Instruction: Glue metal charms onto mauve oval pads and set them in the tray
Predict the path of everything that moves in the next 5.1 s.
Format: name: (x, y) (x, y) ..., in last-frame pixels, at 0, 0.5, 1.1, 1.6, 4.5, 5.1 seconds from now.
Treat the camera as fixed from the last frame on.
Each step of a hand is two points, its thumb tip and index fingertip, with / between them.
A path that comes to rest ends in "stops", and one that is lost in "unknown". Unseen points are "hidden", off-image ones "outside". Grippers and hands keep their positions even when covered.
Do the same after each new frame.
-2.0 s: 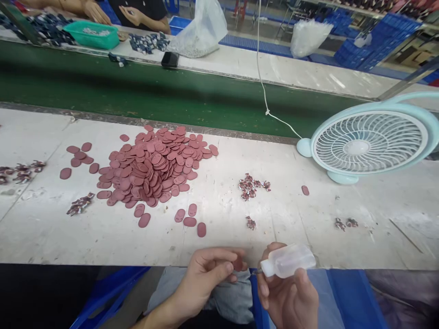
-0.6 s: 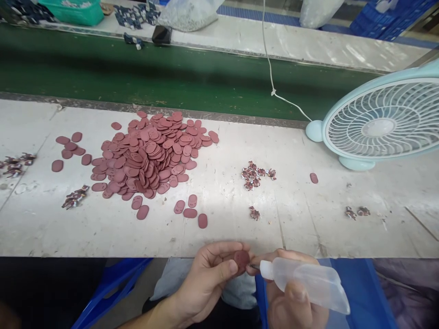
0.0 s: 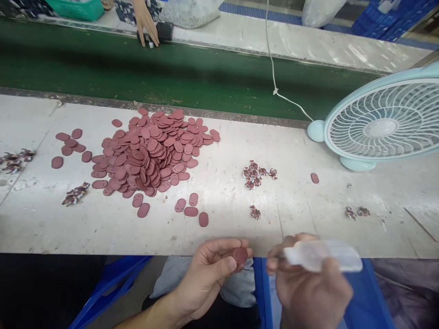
clear glue bottle: (321, 257) (312, 216) stops
mauve oval pad: (239, 257) (223, 239) (227, 248) (234, 255) (286, 264) hidden
mauve oval pad: (204, 219) (204, 219) (204, 219) (204, 219) (190, 223) (206, 231)
metal charm: (255, 212) (255, 212) (259, 255) (241, 250) (289, 265) hidden
left hand: (238, 257)/(240, 243) (216, 243)/(219, 229) (221, 255)/(220, 239) (234, 263)/(232, 252) (189, 224)/(196, 217) (203, 232)/(210, 224)
right hand: (320, 254)/(302, 241) (300, 232)/(295, 221) (254, 249)/(258, 253) (239, 256)/(241, 255) (315, 277)/(303, 273) (238, 192)/(248, 168)

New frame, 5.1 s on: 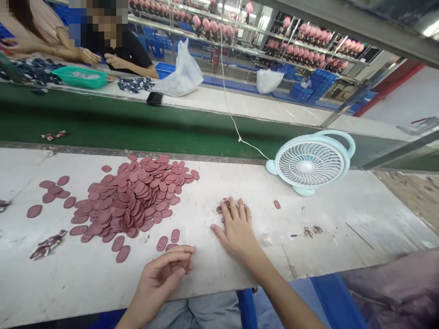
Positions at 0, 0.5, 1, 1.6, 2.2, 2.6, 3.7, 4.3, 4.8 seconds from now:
clear glue bottle: (276, 239) (276, 239) (277, 239) (258, 287) (251, 285) (251, 285) (276, 236) (275, 234) (274, 232)
mauve oval pad: (185, 265) (180, 265) (187, 264) (202, 273) (198, 274) (199, 274) (189, 266) (162, 261) (138, 256)
bunch of metal charms: (226, 210) (223, 226) (226, 236) stops
small clump of metal charms: (54, 135) (54, 135) (54, 135) (54, 135) (54, 135) (54, 135) (54, 135) (137, 133) (186, 149)
left hand: (182, 266)/(189, 257) (182, 267)/(189, 258) (183, 265)/(187, 257) (202, 280)/(208, 267) (201, 279)/(206, 266) (201, 280)/(207, 267) (190, 270)/(196, 259) unknown
right hand: (215, 223)/(223, 201) (208, 260)/(212, 226) (295, 241)/(276, 226) (236, 284)/(239, 266) (234, 279)/(234, 263) (236, 283)/(236, 265) (290, 237)/(278, 232) (151, 146)/(152, 140) (190, 162)/(192, 159)

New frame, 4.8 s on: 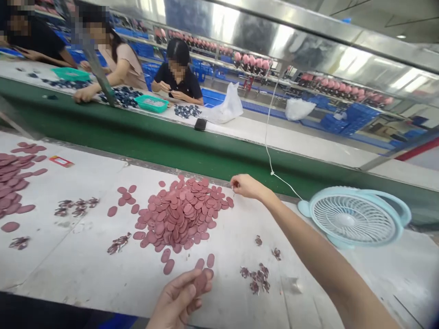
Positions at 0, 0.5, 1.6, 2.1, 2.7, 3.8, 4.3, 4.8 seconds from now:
mauve oval pad: (200, 283) (228, 299) (246, 296) (257, 300) (259, 296) outside outside outside
mauve oval pad: (200, 264) (200, 264) (200, 264) (200, 264) (200, 264) (200, 264) (200, 264) (210, 259)
small clump of metal charms: (234, 186) (271, 243) (265, 234) stops
metal charm: (265, 286) (265, 286) (276, 291) (263, 302) (261, 297) outside outside outside
left hand: (197, 282)/(200, 272) (223, 296)/(223, 285) (240, 299)/(241, 290) (253, 313)/(250, 302) (253, 307)/(251, 311) (203, 274)/(206, 266) unknown
right hand: (230, 193)/(231, 189) (270, 248)/(264, 237) (273, 294)/(273, 296) (260, 311)/(255, 298) (261, 308)/(255, 292) outside outside outside

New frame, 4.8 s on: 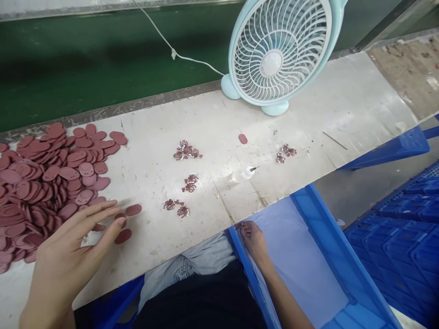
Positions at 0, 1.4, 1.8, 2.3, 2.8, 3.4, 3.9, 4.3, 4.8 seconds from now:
clear glue bottle: (239, 177) (239, 176) (217, 213) (192, 224) (205, 242) (195, 249) (198, 251) (226, 210) (239, 174)
mauve oval pad: (239, 227) (222, 237) hidden hidden hidden hidden hidden hidden hidden
mauve oval pad: (121, 219) (152, 236) (180, 238) (189, 238) (197, 238) (197, 238) (199, 238) (198, 236) (170, 235)
metal charm: (243, 228) (224, 235) hidden hidden hidden hidden hidden hidden hidden
left hand: (124, 219)/(121, 208) (139, 239)/(152, 229) (155, 233)/(166, 230) (168, 251)/(186, 248) (162, 249)/(169, 232) (158, 254)/(165, 236) (159, 253)/(167, 235) (158, 251)/(163, 234) (122, 251)/(132, 236)
right hand: (240, 226)/(242, 225) (250, 169)/(235, 168) (218, 214)/(201, 209) (183, 221)/(174, 224) (183, 248)/(192, 222) (179, 246)/(178, 229) (183, 248)/(179, 230) (220, 208)/(211, 198) (195, 206)/(193, 200)

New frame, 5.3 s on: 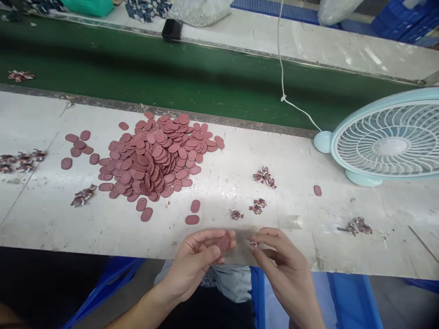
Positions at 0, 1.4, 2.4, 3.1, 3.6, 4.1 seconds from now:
mauve oval pad: (223, 244) (237, 250) (273, 269) stops
mauve oval pad: (195, 207) (195, 207) (202, 205) (194, 221) (188, 220) (234, 257)
metal charm: (253, 243) (243, 246) (274, 268) stops
left hand: (222, 247)/(225, 234) (237, 256)/(236, 263) (206, 215)/(204, 211) (206, 225)/(203, 222) (195, 224)/(195, 207) (236, 257)/(242, 245)
right hand: (254, 248)/(251, 242) (245, 255)/(242, 249) (281, 269)/(281, 269) (269, 261)/(271, 264) (310, 275)/(305, 282) (333, 227)/(322, 215)

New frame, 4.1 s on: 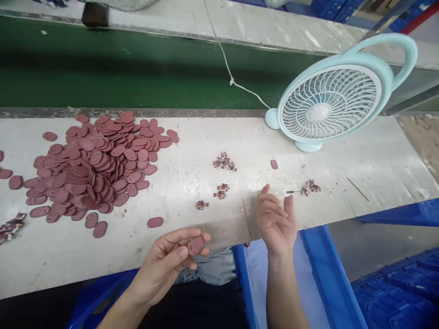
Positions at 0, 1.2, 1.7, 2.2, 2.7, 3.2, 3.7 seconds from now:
clear glue bottle: (274, 194) (256, 253) (263, 249) (269, 244) (270, 199) stops
mauve oval pad: (195, 245) (220, 242) (220, 242) (221, 242) (205, 233) (205, 233) (217, 239)
metal charm: (220, 195) (220, 195) (220, 195) (220, 195) (220, 195) (219, 202) (205, 236)
left hand: (192, 244)/(199, 231) (200, 243)/(210, 231) (198, 245)/(208, 231) (198, 243)/(207, 230) (180, 233)/(189, 222) (179, 234)/(187, 222) (192, 246)/(193, 233)
right hand: (283, 193)/(271, 185) (234, 247)/(231, 231) unknown

